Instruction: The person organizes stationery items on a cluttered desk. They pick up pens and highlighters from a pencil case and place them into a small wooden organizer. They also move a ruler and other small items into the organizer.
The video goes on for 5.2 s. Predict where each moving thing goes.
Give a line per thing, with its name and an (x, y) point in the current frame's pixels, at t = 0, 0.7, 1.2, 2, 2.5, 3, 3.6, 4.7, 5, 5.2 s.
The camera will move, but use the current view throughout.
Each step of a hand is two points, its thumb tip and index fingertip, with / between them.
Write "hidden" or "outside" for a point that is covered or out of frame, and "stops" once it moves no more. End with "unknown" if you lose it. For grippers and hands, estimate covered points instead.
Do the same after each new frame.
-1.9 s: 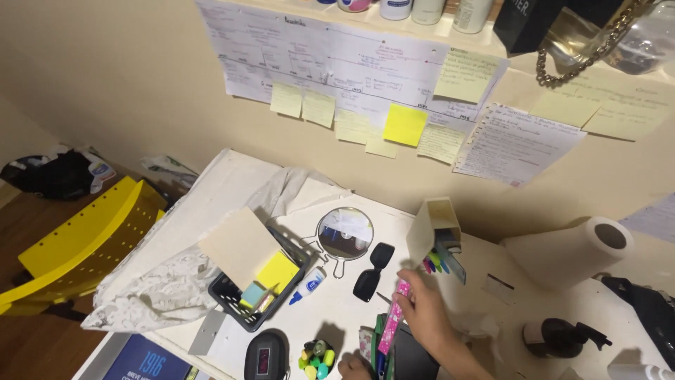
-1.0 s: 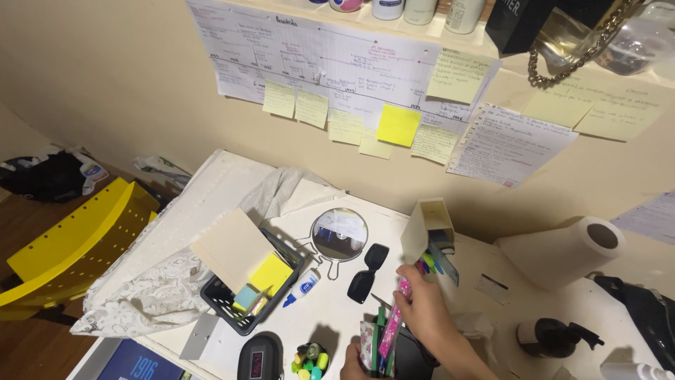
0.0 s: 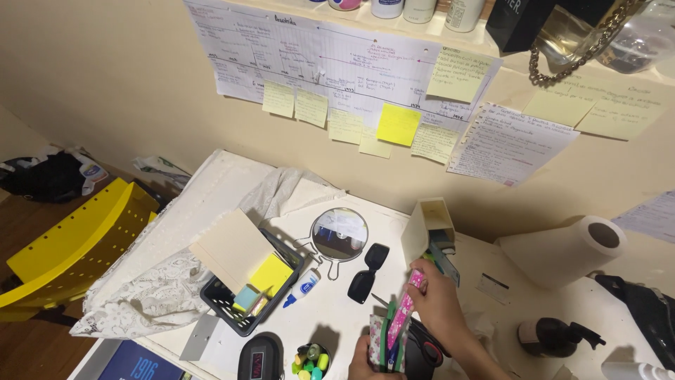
pink patterned ruler: (404, 309) (407, 313) (400, 327) hidden hidden hidden hidden hidden hidden hidden
floral pencil case with green zipper: (387, 340) (391, 338) (391, 346) (378, 326) (378, 335) (385, 338) (389, 334) (201, 350) outside outside
left hand: (408, 374)/(385, 342) (407, 379)/(404, 315) outside/(408, 321) (403, 366)/(387, 316) (407, 373)/(389, 319) (403, 374)/(392, 315) (401, 339)/(391, 284) (202, 368)/(196, 308) outside outside
right hand: (407, 285)/(410, 267) (412, 288)/(410, 271) (396, 317)/(392, 300) (382, 335)/(380, 332) (384, 338)/(389, 336) (390, 353)/(393, 350) (404, 294)/(401, 297) outside/(339, 317) outside/(353, 322) outside/(362, 322)

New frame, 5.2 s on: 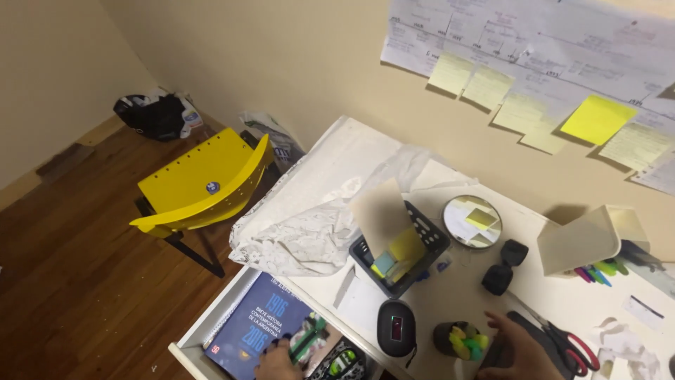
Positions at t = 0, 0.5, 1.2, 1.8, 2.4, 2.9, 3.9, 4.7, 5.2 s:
dark plastic basket: (399, 252) (399, 252) (401, 250) (388, 247) (396, 252) (402, 252) (421, 258) (420, 252) (420, 252)
white glue bottle with blue cap: (435, 267) (435, 267) (435, 267) (421, 275) (431, 243) (374, 235) (381, 245) hidden hidden
beige cardboard pad: (381, 214) (381, 214) (381, 214) (382, 197) (397, 200) (414, 185) (414, 185) (414, 185) (432, 190)
dark cup of highlighters: (460, 341) (460, 341) (499, 316) hidden hidden hidden hidden (494, 306) (480, 311)
left hand: (303, 371)/(288, 347) (328, 371)/(315, 332) (383, 268)/(374, 268) (358, 270)/(354, 261) (370, 267)/(349, 246) (413, 265)/(384, 260) (413, 308)/(396, 299) (380, 211)/(383, 205) (403, 206)/(391, 190)
right hand: (478, 374)/(487, 314) (467, 371)/(477, 310) (491, 336)/(513, 299) (419, 274)/(415, 280) (437, 234)/(436, 233) (384, 224)/(382, 229) (386, 243)/(391, 244) (483, 247)/(476, 240) (476, 318)/(473, 303)

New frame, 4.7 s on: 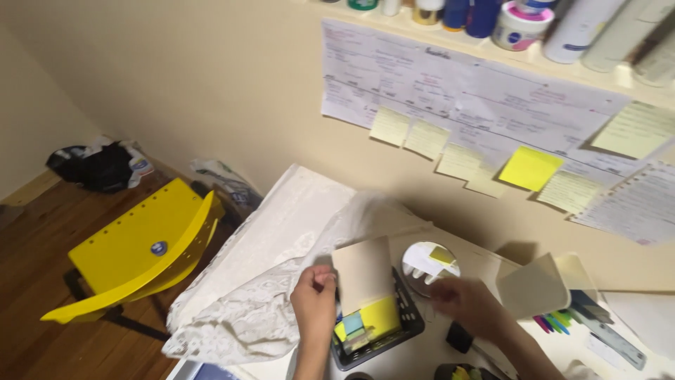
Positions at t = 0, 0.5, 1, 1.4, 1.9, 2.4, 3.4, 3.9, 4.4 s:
dark plastic basket: (374, 322) (374, 322) (374, 322) (374, 322) (374, 322) (363, 318) (375, 296) stops
beige cardboard pad: (363, 272) (371, 266) (377, 285) (377, 282) (361, 271) (347, 270) stops
dark cup of highlighters: (457, 374) (447, 371) (456, 362) (463, 354) (425, 311) (377, 291) (399, 294) (397, 276) (373, 286)
left hand: (327, 279)/(330, 271) (352, 269)/(339, 251) (353, 294)/(355, 285) (343, 290)/(352, 287) (348, 297)/(340, 273) (330, 314)/(327, 312) (365, 312)/(362, 295) (370, 319)/(375, 316) (371, 324)/(366, 323)
right hand: (439, 305)/(431, 297) (443, 379)/(440, 359) unknown

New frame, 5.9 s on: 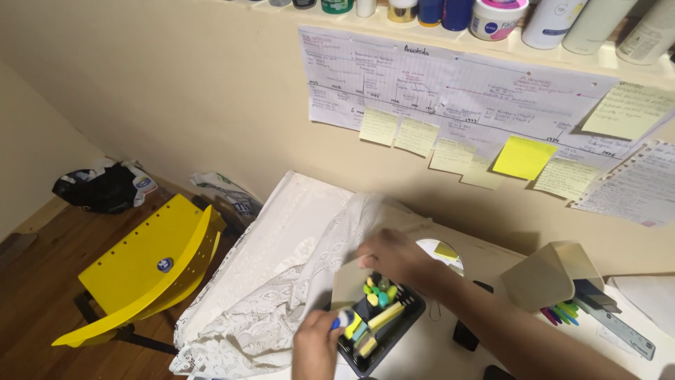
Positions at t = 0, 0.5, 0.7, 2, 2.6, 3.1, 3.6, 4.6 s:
white glue bottle with blue cap: (342, 321) (346, 315) (340, 313) (345, 319) (345, 321) (357, 309) stops
beige cardboard pad: (351, 283) (340, 274) (340, 274) (340, 274) (340, 274) (340, 274) (340, 274) (343, 289)
red and black scissors: hidden hidden hidden hidden (542, 379) (542, 379) (520, 371) (368, 256)
yellow sticky note pad: (385, 316) (385, 316) (385, 316) (398, 312) (373, 315) (385, 309) stops
left hand: (342, 331)/(342, 312) (346, 321)/(342, 307) (338, 319)/(336, 306) (346, 321)/(343, 308) (340, 326)/(338, 313) (356, 326)/(354, 303) unknown
right hand: (362, 263)/(383, 265) (360, 335)/(363, 323) (351, 325)/(350, 328) (371, 340)/(368, 337) (389, 328)/(383, 322) (459, 350)/(447, 337) outside/(528, 372) (376, 250)/(379, 249)

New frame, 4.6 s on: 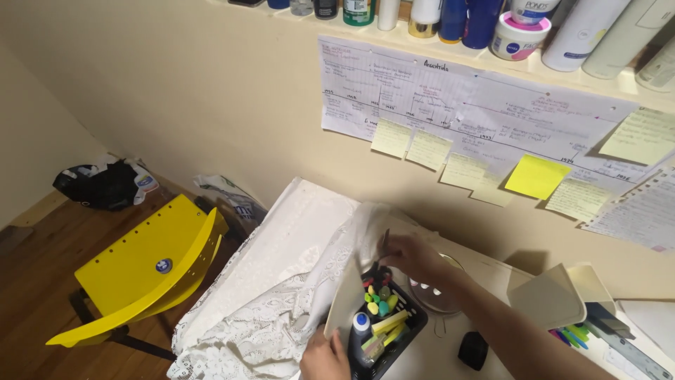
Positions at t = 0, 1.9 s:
left hand: (334, 332)/(329, 329) (310, 351)/(293, 330)
right hand: (383, 262)/(385, 261) (422, 309)/(431, 248)

